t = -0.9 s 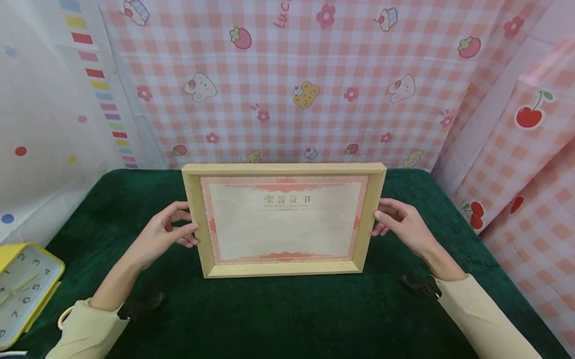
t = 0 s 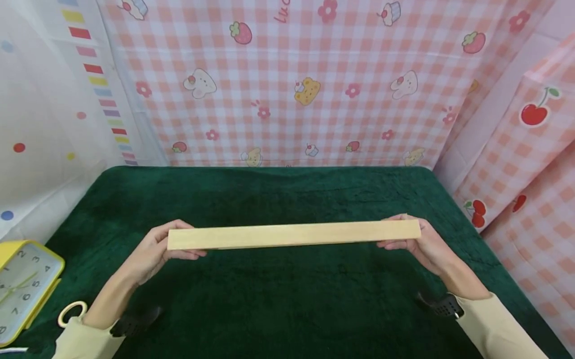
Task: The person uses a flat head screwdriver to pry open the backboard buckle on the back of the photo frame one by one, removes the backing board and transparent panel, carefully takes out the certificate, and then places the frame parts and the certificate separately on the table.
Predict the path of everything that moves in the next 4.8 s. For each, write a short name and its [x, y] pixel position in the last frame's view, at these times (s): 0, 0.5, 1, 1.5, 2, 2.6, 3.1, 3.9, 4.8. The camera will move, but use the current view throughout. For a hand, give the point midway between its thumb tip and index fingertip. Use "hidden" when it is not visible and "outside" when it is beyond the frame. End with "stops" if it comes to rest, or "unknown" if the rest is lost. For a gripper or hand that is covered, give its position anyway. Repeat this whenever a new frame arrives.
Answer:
wooden photo frame: [293, 235] [291, 255] stops
left hand: [196, 230] [206, 246] [214, 243] [222, 241] [225, 241] [223, 260] [225, 278] [208, 239] [215, 226]
right hand: [384, 219] [375, 236] [368, 242] [362, 245] [363, 245] [354, 217] [346, 208] [365, 232] [346, 229]

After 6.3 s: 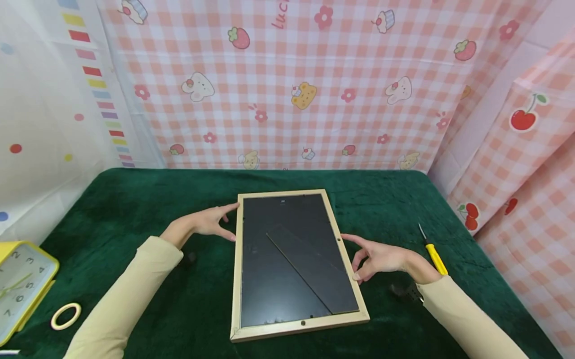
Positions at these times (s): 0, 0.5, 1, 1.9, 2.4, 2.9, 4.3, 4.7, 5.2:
yellow-handled flat head screwdriver: [432, 250] [432, 250] [432, 250] [430, 250] [418, 238] [409, 220] [285, 188] [277, 197] [274, 203]
left hand: [239, 218] [241, 217] [240, 240] unknown
right hand: [342, 251] [343, 251] [374, 239] [426, 254] [420, 238] [414, 212] [297, 176] [287, 185] [283, 193]

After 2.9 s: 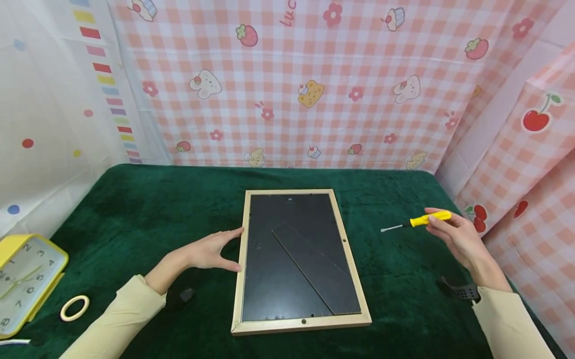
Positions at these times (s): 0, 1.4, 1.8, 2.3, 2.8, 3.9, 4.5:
yellow-handled flat head screwdriver: [419, 220] [293, 186] [285, 195] [281, 201] stops
right hand: [421, 212] [303, 175] [292, 184] [288, 192] [288, 193] stops

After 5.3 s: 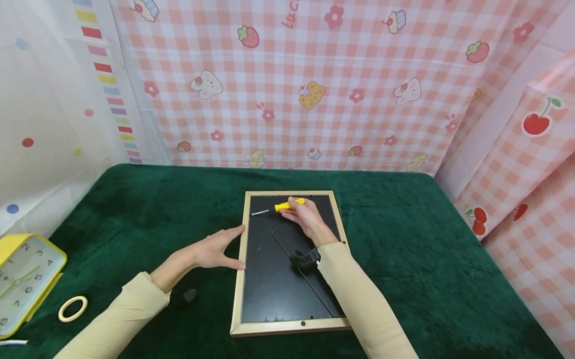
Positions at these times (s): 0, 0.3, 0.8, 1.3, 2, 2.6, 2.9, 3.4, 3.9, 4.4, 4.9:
yellow-handled flat head screwdriver: [280, 207] [279, 207] [278, 204] [274, 200] [264, 196] [254, 190] [252, 189] [248, 189] [257, 192] [261, 180] [280, 194]
right hand: [288, 198] [287, 198] [283, 194] [276, 192] [262, 188] [251, 187] [248, 186] [244, 187] [254, 186] [258, 173] [280, 179]

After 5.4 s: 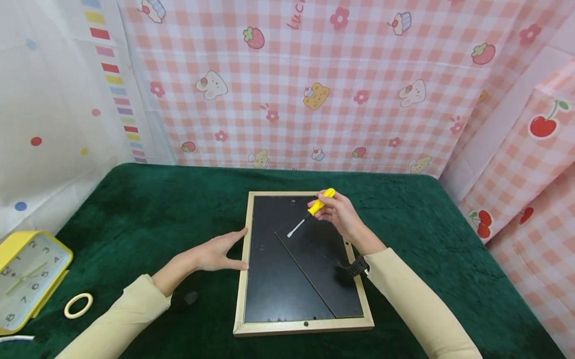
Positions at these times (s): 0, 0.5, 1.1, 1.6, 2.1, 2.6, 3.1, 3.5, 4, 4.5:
wooden photo frame: [298, 256] [298, 256] [298, 256] [293, 249] [291, 250] [288, 243] [288, 243] [289, 241] [291, 240] [296, 241]
yellow-handled flat head screwdriver: [314, 209] [342, 207] [335, 199] [354, 207] [354, 208] [381, 221] [372, 218] [371, 221] [386, 236] [392, 250]
left hand: [250, 242] [250, 283] [249, 294] [231, 277] [227, 269] [210, 246] [215, 250] [219, 245] [222, 225] [229, 216]
right hand: [315, 194] [343, 194] [339, 188] [346, 187] [347, 189] [369, 203] [360, 200] [359, 202] [367, 216] [371, 228]

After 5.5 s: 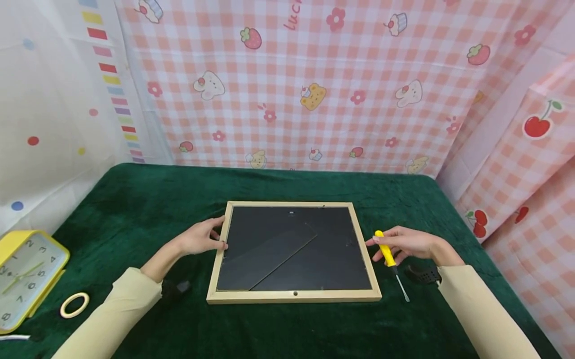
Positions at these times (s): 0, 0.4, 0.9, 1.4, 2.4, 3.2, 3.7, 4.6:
yellow-handled flat head screwdriver: [390, 262] [388, 260] [376, 228] [323, 201] [261, 236] [258, 242] stops
left hand: [230, 227] [230, 229] [227, 236] [224, 246] stops
right hand: [367, 240] [365, 238] [363, 207] [326, 188] [265, 226] [262, 233] [256, 232] [260, 234]

